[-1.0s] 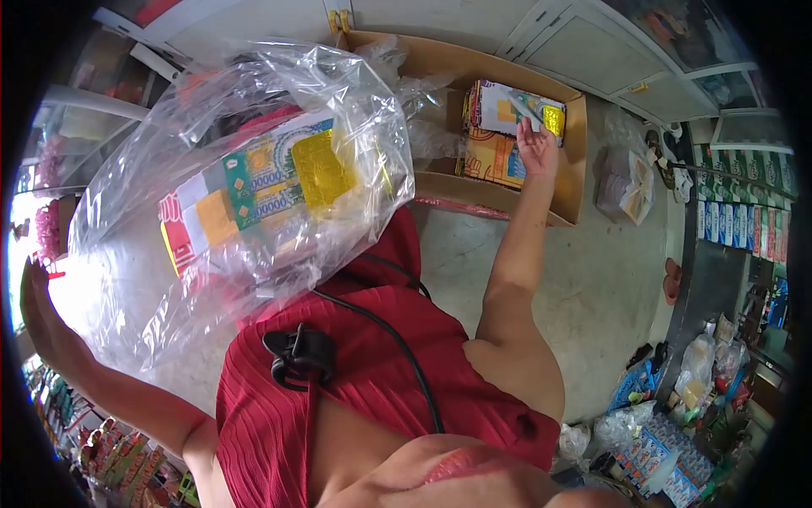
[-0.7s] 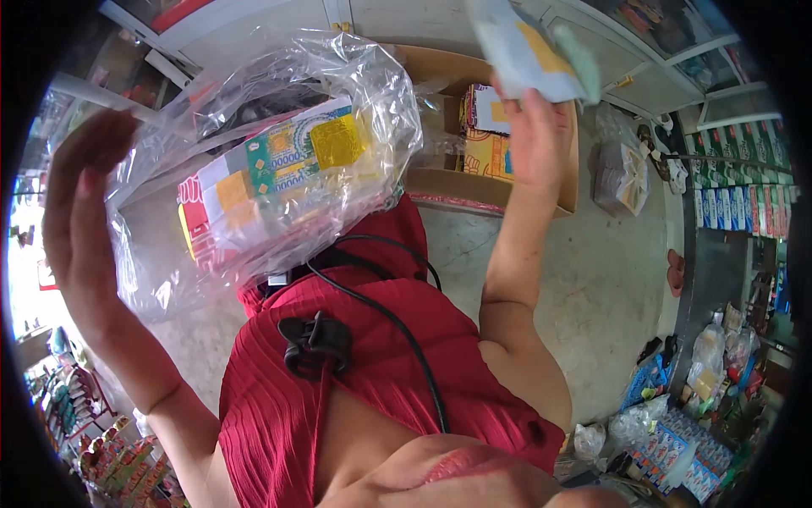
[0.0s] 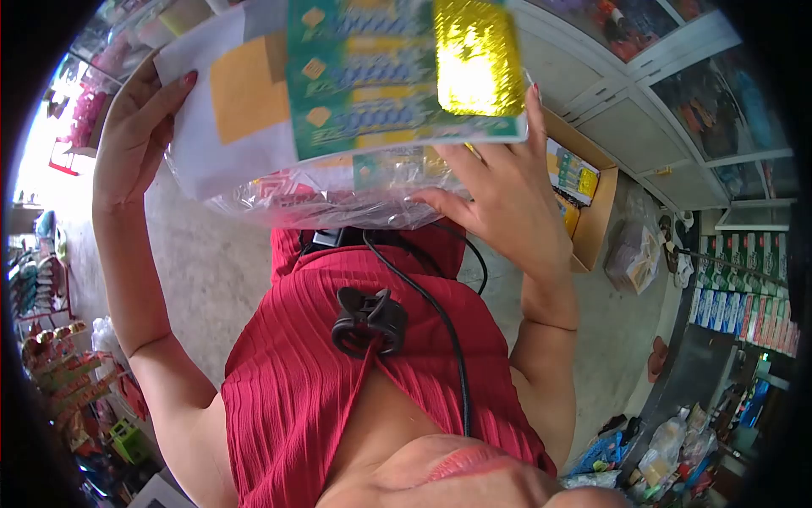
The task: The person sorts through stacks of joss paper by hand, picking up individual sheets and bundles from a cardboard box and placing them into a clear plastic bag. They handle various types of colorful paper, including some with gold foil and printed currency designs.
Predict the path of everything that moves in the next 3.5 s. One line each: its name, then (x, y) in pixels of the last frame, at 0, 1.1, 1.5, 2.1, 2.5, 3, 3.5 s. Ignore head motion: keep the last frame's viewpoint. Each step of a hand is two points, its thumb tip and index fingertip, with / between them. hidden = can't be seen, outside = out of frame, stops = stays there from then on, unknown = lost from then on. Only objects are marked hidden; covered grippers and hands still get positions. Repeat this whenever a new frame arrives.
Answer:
white and green joss paper bundle with gold foil: (349, 86) (350, 137) (368, 142) stops
yellow joss paper bundle with red and blue print: (566, 213) (566, 213) (566, 213) (566, 213) (559, 186) (567, 191) (651, 151)
left hand: (182, 73)/(194, 42) (289, 103)/(304, 59) (249, 151)/(282, 60) (233, 185)/(227, 67) (246, 141)/(254, 54) (231, 150)/(255, 78) (390, 88)/outside
right hand: (424, 199)/(434, 146) (470, 236)/(457, 223) (477, 224)/(465, 209) (565, 191)/(564, 195) (550, 215)/(547, 221) (569, 225)/(572, 228) (655, 208)/(680, 204)

